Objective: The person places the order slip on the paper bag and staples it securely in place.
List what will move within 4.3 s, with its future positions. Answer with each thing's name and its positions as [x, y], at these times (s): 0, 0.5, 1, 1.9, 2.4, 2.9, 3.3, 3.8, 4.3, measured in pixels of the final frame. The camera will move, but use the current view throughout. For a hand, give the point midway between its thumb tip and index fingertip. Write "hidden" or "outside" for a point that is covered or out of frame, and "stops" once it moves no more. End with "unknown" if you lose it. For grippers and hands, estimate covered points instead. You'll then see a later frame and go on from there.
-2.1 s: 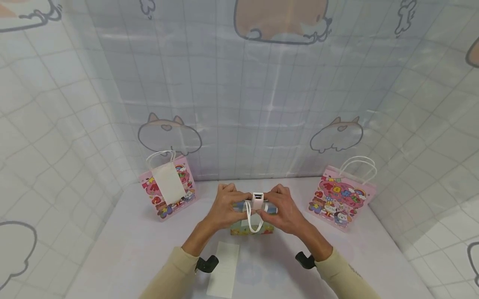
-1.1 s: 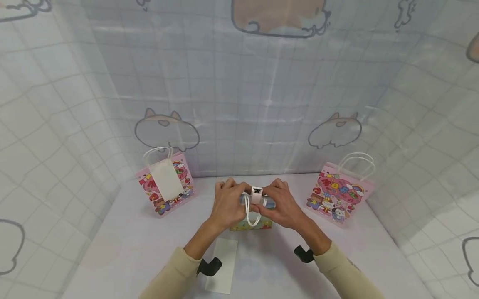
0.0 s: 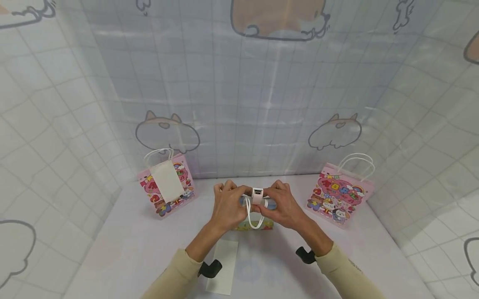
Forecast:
small pink stapler: [257, 196] [257, 195] [258, 195] [267, 184] [275, 181] [282, 181] [286, 187] [282, 202] [280, 212]
blue-green landscape paper bag with white slip: [252, 215] [252, 215] [251, 214] [251, 213] [251, 212] [248, 210] [243, 206] [239, 203] [234, 198]
left hand: [248, 201] [250, 202] [237, 200] [228, 202] [225, 205] [222, 204] [217, 201] [213, 197] [208, 194]
right hand: [249, 205] [249, 204] [250, 202] [260, 191] [267, 187] [273, 186] [278, 193] [275, 209] [274, 219]

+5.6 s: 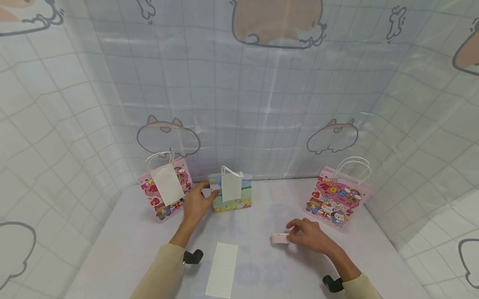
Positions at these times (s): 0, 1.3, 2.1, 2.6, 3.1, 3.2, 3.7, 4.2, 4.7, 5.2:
left hand: [208, 189] [207, 184] [205, 185] [200, 192] [200, 205] [200, 208] [201, 220] [211, 240] [214, 253] [215, 256]
right hand: [281, 235] [283, 232] [283, 232] [289, 225] [315, 206] [320, 204] [346, 198] [365, 194] [363, 197] [360, 200]

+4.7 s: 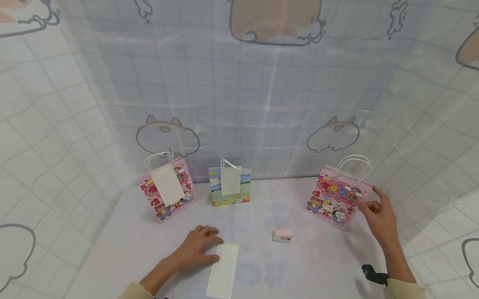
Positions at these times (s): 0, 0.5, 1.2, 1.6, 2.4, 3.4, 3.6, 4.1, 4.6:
pink cartoon paper bag: [339, 196] [338, 196] [338, 198] [334, 198] [330, 198] [314, 193] [309, 193] [291, 198] [272, 202]
white paper order slip: [222, 271] [223, 273] [222, 274] [221, 277] [221, 278] [227, 266] [232, 261] [244, 249] [251, 238]
left hand: [214, 253] [215, 256] [214, 256] [212, 257] [211, 255] [215, 242] [217, 240] [225, 237] [233, 230]
right hand: [364, 195] [361, 198] [359, 200] [355, 200] [353, 201] [334, 195] [329, 195] [311, 196] [291, 198]

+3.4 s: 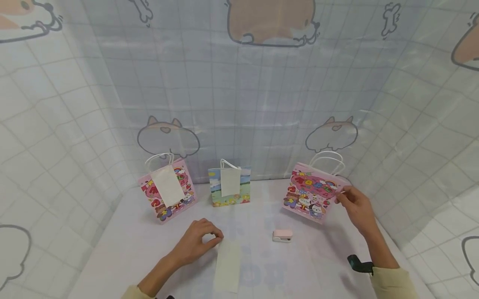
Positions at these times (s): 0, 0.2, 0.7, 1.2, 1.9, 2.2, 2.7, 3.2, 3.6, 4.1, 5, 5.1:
pink cartoon paper bag: [313, 193] [307, 193] [289, 198] [271, 202] [252, 216] [249, 222] [248, 225] [246, 227] stops
white paper order slip: [228, 266] [232, 261] [243, 249] [250, 238] [254, 226] [251, 217] [246, 220] [245, 219] [246, 221] stops
left hand: [215, 242] [217, 240] [225, 237] [232, 229] [237, 218] [232, 209] [231, 209] [230, 208] [230, 209] stops
right hand: [333, 194] [327, 194] [309, 196] [289, 198] [271, 209] [266, 213] [265, 216] [262, 216] [259, 212] [254, 209] stops

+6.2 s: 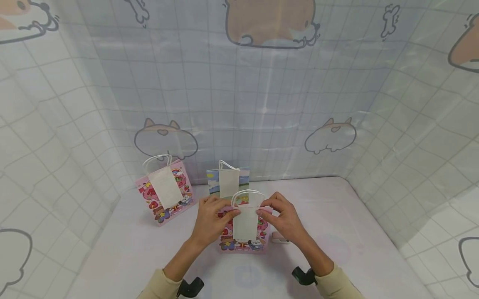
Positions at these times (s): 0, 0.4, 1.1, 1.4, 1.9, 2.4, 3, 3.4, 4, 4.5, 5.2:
small pink stapler: [280, 238] [280, 238] [280, 238] [280, 238] [281, 238] [283, 242] [281, 242] [282, 242] [281, 220] [278, 203] [259, 183]
right hand: [252, 212] [257, 213] [274, 225] [277, 230] [278, 238] [278, 246] [275, 249] [274, 248] [272, 225] [266, 208] [254, 187]

